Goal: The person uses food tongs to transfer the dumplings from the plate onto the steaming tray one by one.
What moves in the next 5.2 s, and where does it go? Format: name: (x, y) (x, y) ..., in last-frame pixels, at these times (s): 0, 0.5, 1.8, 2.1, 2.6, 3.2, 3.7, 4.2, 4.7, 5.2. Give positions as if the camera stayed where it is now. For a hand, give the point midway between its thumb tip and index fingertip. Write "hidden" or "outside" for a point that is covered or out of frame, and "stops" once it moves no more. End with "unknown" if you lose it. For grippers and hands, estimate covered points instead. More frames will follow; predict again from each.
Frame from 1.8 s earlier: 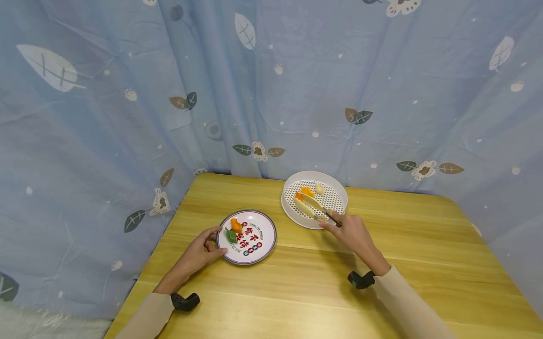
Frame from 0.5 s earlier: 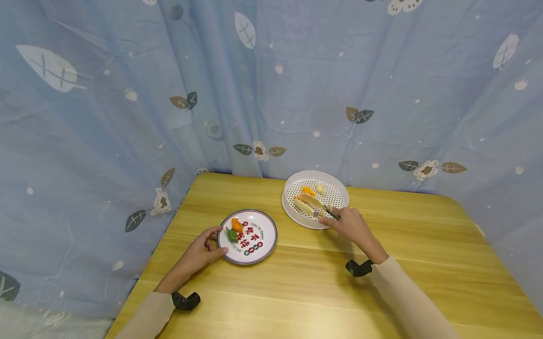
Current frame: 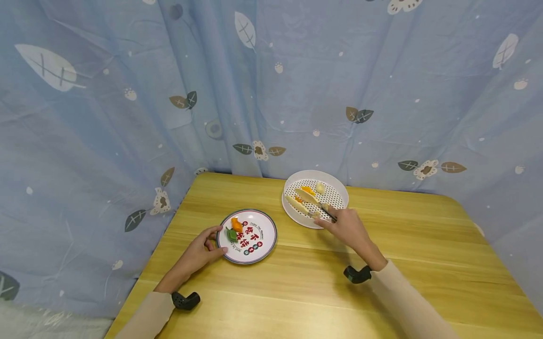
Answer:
cream-tipped metal food tongs: (311, 208) (292, 218) (262, 234) (260, 234) (258, 235) (261, 234) (273, 227) (287, 220) (305, 217) (323, 215)
orange dumpling: (237, 225) (237, 225) (237, 225) (237, 225) (238, 223) (240, 221) (252, 213) (267, 205) (285, 203) (304, 197)
right hand: (316, 214) (298, 230) (270, 242) (267, 242) (264, 241) (267, 240) (279, 238) (294, 234) (310, 229) (330, 226)

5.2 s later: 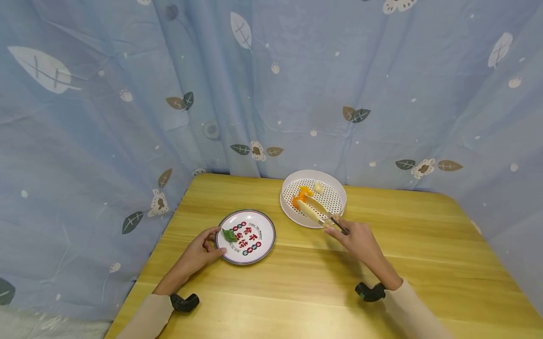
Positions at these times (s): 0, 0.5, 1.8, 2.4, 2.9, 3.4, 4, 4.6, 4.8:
cream-tipped metal food tongs: (321, 215) (337, 210) (335, 205) (308, 214) (286, 225) (270, 238) (261, 242) (253, 244) (252, 244)
orange dumpling: (302, 197) (319, 196) stops
right hand: (328, 225) (342, 221) (342, 220) (314, 224) (295, 241) (275, 245) (267, 247) (259, 250) (258, 251)

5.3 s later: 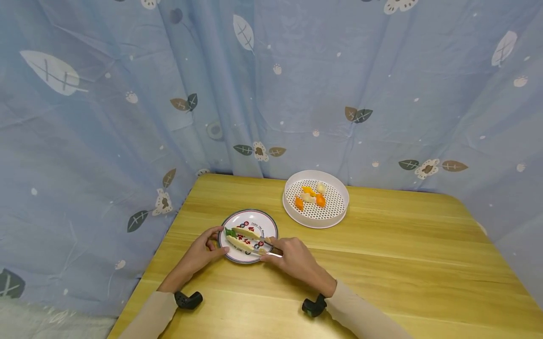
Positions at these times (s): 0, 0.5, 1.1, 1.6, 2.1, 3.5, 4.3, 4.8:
cream-tipped metal food tongs: (255, 244) (270, 236) (292, 224) (308, 217) (324, 214) (332, 211) (332, 203) (320, 212)
green dumpling: (232, 233) (246, 223) (269, 210) (286, 203) (304, 198) (311, 201) (312, 208) (312, 208)
right hand: (261, 250) (277, 243) (302, 242) (315, 228) (331, 224) (338, 216) (339, 211) (326, 222)

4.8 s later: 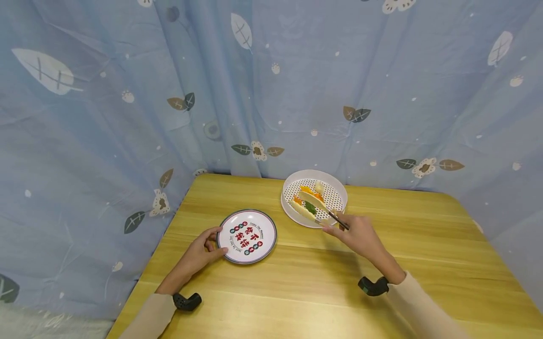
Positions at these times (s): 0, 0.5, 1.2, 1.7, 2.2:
cream-tipped metal food tongs: (319, 212) (302, 230) (288, 245) stops
right hand: (325, 222) (307, 241) (299, 258) (296, 256) (294, 252)

